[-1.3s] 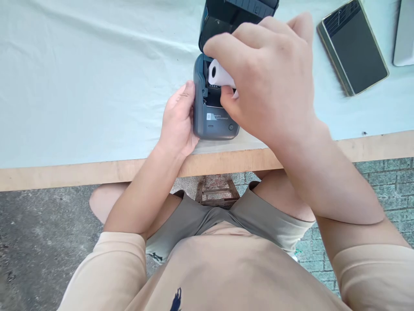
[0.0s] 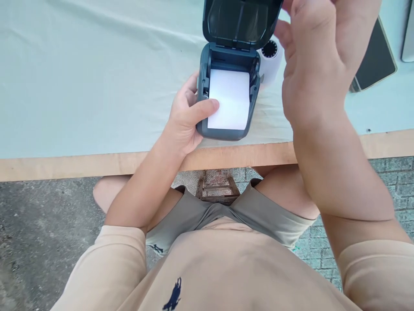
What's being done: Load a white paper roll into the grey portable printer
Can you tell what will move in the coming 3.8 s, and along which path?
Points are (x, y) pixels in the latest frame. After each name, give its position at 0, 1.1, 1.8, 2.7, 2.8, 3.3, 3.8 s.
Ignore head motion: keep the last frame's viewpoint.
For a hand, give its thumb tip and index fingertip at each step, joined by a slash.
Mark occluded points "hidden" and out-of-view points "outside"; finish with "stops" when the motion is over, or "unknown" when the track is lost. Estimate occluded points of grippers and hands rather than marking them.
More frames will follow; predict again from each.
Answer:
grey portable printer: (228, 91) (216, 104) stops
white paper roll: (229, 93) (218, 129) (215, 128) (216, 100) (217, 99) (217, 106) (328, 34)
left hand: (225, 96)/(219, 76) (211, 111)/(209, 90) (182, 81)/(207, 86) (184, 83)/(205, 85) (186, 83)/(206, 84) (190, 86)/(205, 93) (184, 82)/(205, 87)
right hand: outside (230, 102)/(227, 68) (234, 93)/(230, 65) (254, 66)/(241, 36) (240, 82)/(228, 58) (231, 103)/(220, 99) (304, 61)/(289, 39)

